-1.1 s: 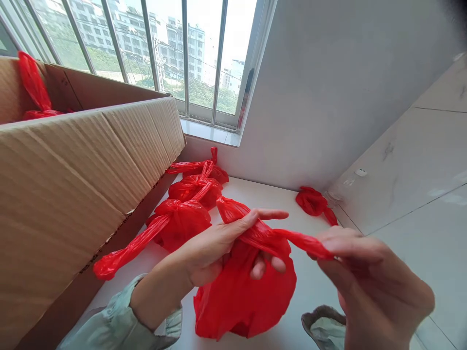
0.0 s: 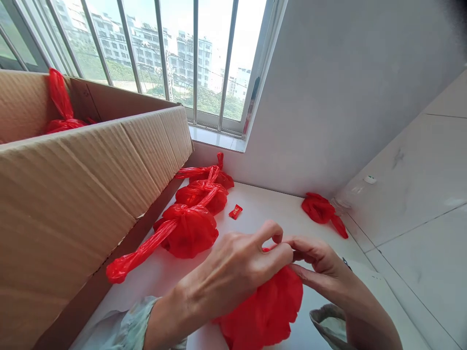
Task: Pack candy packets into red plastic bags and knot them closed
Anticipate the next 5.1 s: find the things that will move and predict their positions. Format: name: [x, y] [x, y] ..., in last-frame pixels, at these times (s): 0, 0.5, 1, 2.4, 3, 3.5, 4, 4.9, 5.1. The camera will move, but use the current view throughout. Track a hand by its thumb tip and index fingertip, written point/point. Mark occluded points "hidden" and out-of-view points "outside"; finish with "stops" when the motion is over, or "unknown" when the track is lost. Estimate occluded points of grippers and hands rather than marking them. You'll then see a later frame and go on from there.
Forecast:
red plastic bag of candy: [263, 303] [255, 279] [267, 265] [264, 249] [245, 182] stops
red plastic bag of candy: [320, 209] [320, 209] [320, 209] [320, 209] [320, 209] [308, 206] [280, 230] [246, 266] [246, 271]
left hand: [268, 250]/[275, 265] [246, 239]/[250, 248] [205, 266]/[224, 276] unknown
right hand: [279, 263]/[268, 264] [291, 235]/[277, 237] [298, 240]/[293, 247] [273, 235]/[262, 237] [241, 176]/[242, 171] [301, 199]/[305, 193] [291, 249]/[287, 252] [260, 244]/[257, 246] [263, 240]/[263, 247]

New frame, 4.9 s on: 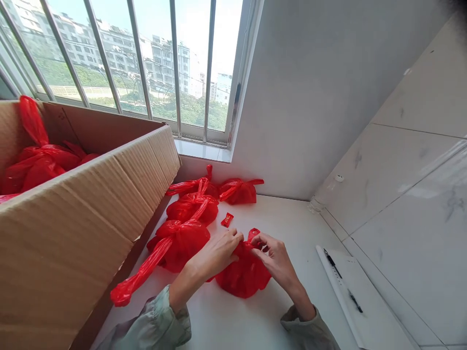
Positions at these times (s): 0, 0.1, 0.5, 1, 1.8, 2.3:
red plastic bag of candy: [242, 272] [242, 277] [243, 280] [238, 274] [242, 260] [247, 260]
left hand: [233, 256]/[240, 248] [233, 255]/[235, 253] [242, 254]/[239, 254] [219, 257]/[225, 253] unknown
right hand: [253, 250]/[251, 252] [255, 246]/[256, 252] [246, 253]/[248, 255] [261, 256]/[262, 252] [277, 248]/[282, 247] [288, 242]/[284, 245]

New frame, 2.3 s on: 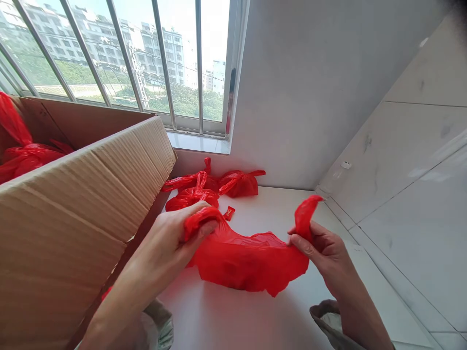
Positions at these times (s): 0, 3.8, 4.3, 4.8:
red plastic bag of candy: [247, 261] [259, 282] [263, 273] [255, 260]
right hand: [292, 237]/[288, 239] [288, 287]/[266, 261] [267, 281]/[254, 269] [245, 260]/[238, 250]

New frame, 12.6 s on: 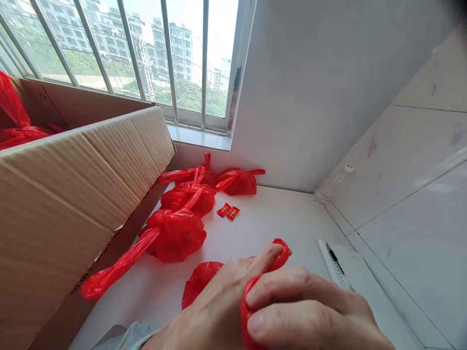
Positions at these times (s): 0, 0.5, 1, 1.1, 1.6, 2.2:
red plastic bag of candy: [212, 287] [244, 287] [241, 288] [248, 297] [232, 304] [244, 266]
left hand: [268, 324]/[271, 257] [255, 236]/[258, 257] [259, 303]/[255, 286] [249, 307]/[250, 297] [242, 238]/[237, 265] [242, 238]/[232, 247]

